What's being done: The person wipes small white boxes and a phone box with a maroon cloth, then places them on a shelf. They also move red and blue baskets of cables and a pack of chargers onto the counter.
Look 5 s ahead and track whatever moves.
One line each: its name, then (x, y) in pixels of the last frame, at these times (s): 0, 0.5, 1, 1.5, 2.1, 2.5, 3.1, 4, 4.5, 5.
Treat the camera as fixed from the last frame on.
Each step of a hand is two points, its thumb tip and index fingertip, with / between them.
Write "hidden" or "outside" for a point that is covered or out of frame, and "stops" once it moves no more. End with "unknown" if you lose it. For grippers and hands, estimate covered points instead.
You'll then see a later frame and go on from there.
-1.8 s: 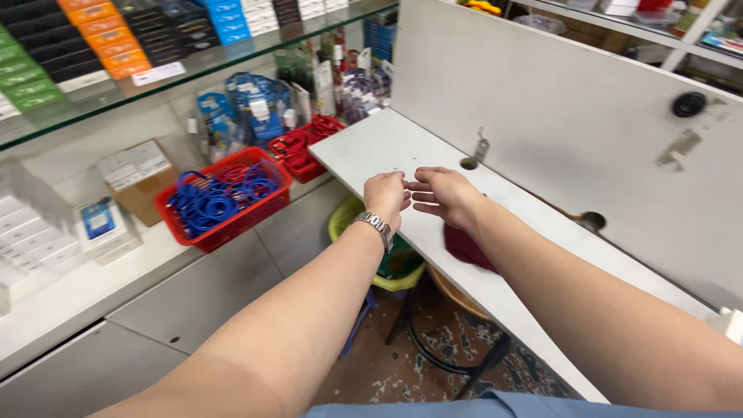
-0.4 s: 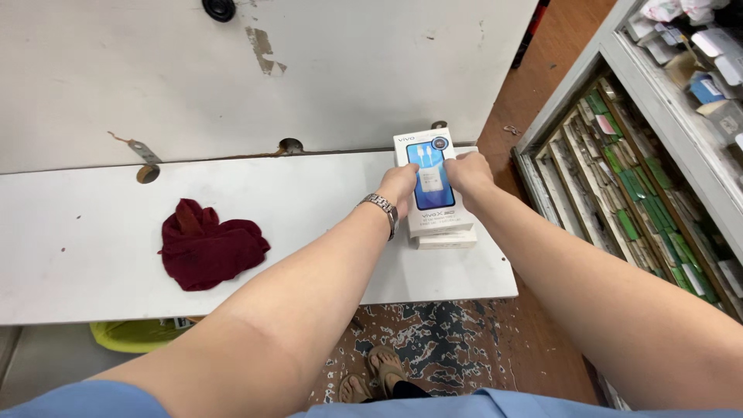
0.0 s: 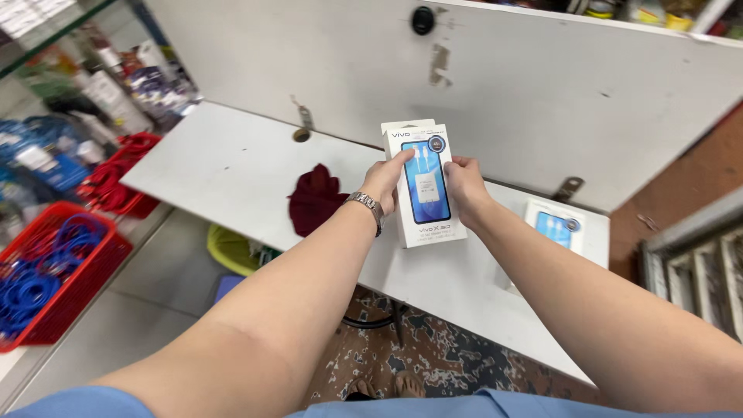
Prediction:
white Vivo charger box: (425, 183) (232, 202) (214, 242) (223, 206) (231, 191) (226, 193) (191, 193) (227, 188) (247, 203) (233, 203)
maroon cloth: (316, 201) (324, 198) (209, 175) (239, 156) (263, 158) (259, 159) (250, 189) (284, 169) (259, 151) (262, 175)
left hand: (415, 149)/(409, 162) (232, 180)/(228, 173) (222, 196)/(194, 180) (234, 177)/(219, 162) (245, 179)/(227, 163) (244, 185)/(229, 169) (148, 180)/(152, 185) (186, 173)/(197, 186) (230, 167)/(219, 169) (246, 180)/(228, 161)
right hand: (447, 163)/(449, 161) (318, 223)/(310, 188) (200, 158)/(192, 156) (215, 132)/(236, 118) (244, 129)/(261, 110) (237, 139)/(248, 124) (237, 180)/(241, 158) (252, 148)/(267, 140) (238, 115)/(243, 118) (246, 136)/(249, 135)

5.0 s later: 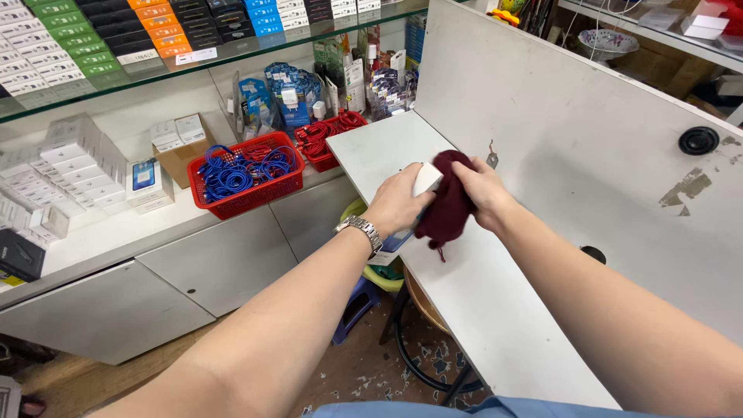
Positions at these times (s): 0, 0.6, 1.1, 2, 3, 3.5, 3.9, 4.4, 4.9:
white Vivo charger box: (412, 207) (413, 223) (323, 212) (102, 185) (106, 162) (100, 161) (117, 165) stops
maroon cloth: (447, 200) (485, 287) stops
left hand: (431, 196)/(425, 173) (384, 188)/(389, 192) (303, 234)/(312, 233) (80, 211)/(89, 209) (96, 189)/(100, 191) (81, 189)/(92, 191) (91, 177)/(104, 180) (158, 173)/(170, 175) (281, 180)/(290, 184)
right hand: (451, 162)/(450, 161) (440, 206)/(431, 222) (344, 204)/(338, 210) (125, 204)/(121, 185) (121, 176)/(128, 169) (102, 172)/(120, 156) (82, 166)/(105, 156) (163, 169)/(185, 160) (286, 183)/(301, 171)

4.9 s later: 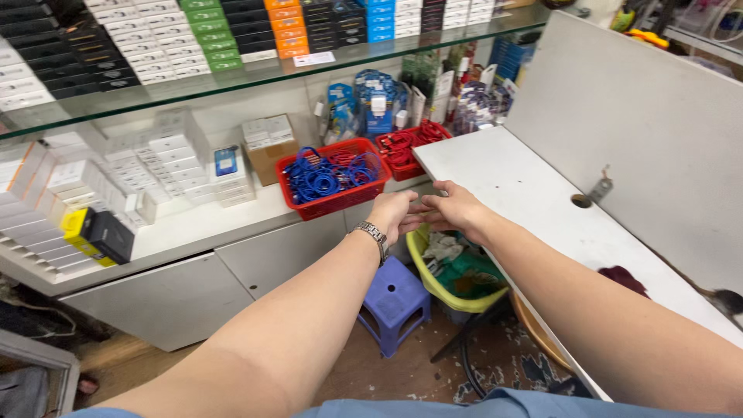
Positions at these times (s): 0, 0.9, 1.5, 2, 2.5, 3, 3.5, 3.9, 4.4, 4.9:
white Vivo charger box: hidden outside outside outside (679, 288) (504, 218) (497, 197) (490, 193) (477, 204) (449, 212)
maroon cloth: (650, 329) (650, 329) (650, 329) (650, 329) (650, 329) (591, 295) (527, 165) (552, 152) (524, 168) (483, 169)
left hand: (413, 193)/(417, 197) (665, 293)/(661, 299) outside outside (637, 239)/(625, 246) (499, 202)/(495, 191) (505, 186)/(500, 167) (490, 185)/(481, 161) (480, 194)/(471, 157) (453, 197)/(440, 162)
right hand: (428, 197)/(433, 185) (695, 317)/(700, 307) outside outside (702, 296)/(680, 286) (577, 275)/(588, 266) (520, 147)/(541, 139) (549, 129)/(543, 124) (514, 139)/(503, 140) (471, 144)/(462, 143)

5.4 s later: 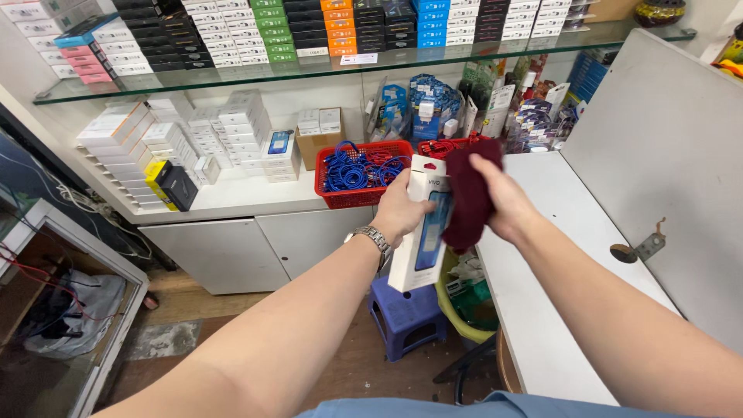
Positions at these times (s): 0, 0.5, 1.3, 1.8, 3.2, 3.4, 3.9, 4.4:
white Vivo charger box: (423, 226) (420, 233) (428, 227) (425, 215) (434, 203) (473, 217) (501, 232) (463, 222)
maroon cloth: (469, 195) (427, 204) (444, 210) (448, 211) (472, 227) (520, 241) (578, 327) (578, 327)
left hand: (438, 207)/(431, 177) (399, 171)/(401, 171) (424, 149)/(428, 167) (434, 150)/(441, 163) (446, 166)/(457, 173) (467, 188)/(480, 198) (486, 212)/(484, 216) (437, 217)/(440, 217)
right hand: (475, 167)/(469, 168) (412, 188)/(421, 174) (428, 163)/(425, 165) (436, 169)/(436, 164) (447, 192)/(447, 187) (499, 202)/(512, 191) (559, 236)/(558, 251) (487, 222)/(477, 220)

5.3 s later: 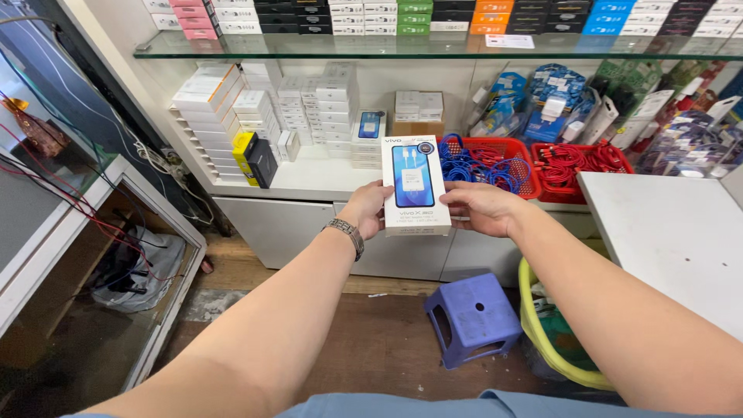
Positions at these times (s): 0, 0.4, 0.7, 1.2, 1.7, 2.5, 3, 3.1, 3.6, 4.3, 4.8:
white Vivo charger box: (413, 185) (361, 146) (358, 133) (344, 118) (341, 108) (359, 119) stops
left hand: (392, 186)/(397, 180) (341, 148)/(349, 147) (341, 154)/(345, 148) (324, 137)/(327, 132) (326, 130)/(324, 130) (394, 116)/(397, 113) (458, 152)/(461, 147) (478, 153)/(479, 149) (614, 176)/(609, 168) (573, 166)/(571, 159) (524, 139)/(519, 121)
right hand: (440, 196)/(429, 188) (378, 163)/(376, 156) (370, 144)/(369, 141) (349, 135)/(354, 128) (347, 129)/(353, 116) (403, 115)/(410, 110) (472, 143)/(474, 136) (489, 145)/(492, 138) (638, 182)/(636, 167) (586, 171)/(584, 159) (526, 153)/(529, 115)

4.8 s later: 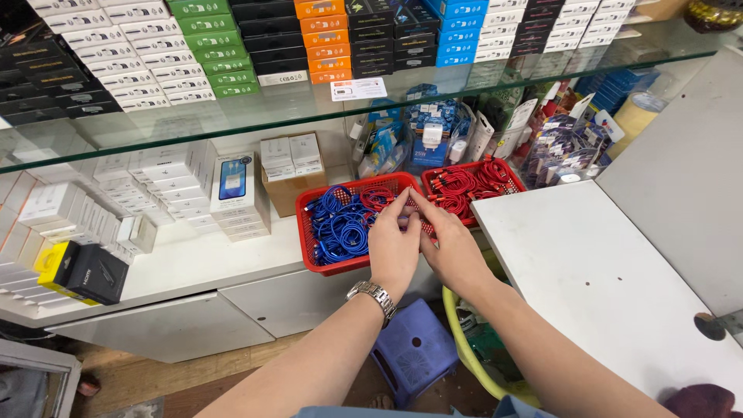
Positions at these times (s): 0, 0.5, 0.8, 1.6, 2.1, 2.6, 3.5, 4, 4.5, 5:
maroon cloth: (702, 403) (702, 403) (702, 403) (702, 403) (702, 403) (702, 403) (702, 403) outside outside outside
red basket of blue cables: (352, 222) (352, 222) (352, 222) (352, 222) (367, 213) (383, 212) (649, 302) (634, 295) (642, 293) (658, 294)
left hand: (415, 215)/(406, 190) (422, 243)/(414, 211) (457, 262)/(445, 229) (404, 217)/(386, 195) (306, 219)/(303, 229) (306, 231)/(312, 239) (598, 315)/(554, 321) (585, 336)/(556, 328) (584, 317)/(551, 308) (537, 273)/(539, 267)
right hand: (420, 236)/(414, 189) (432, 256)/(423, 212) (471, 275)/(460, 232) (420, 199)/(422, 192) (430, 209)/(425, 210) (459, 193)/(458, 198) outside outside/(730, 399) outside (585, 267)/(576, 259)

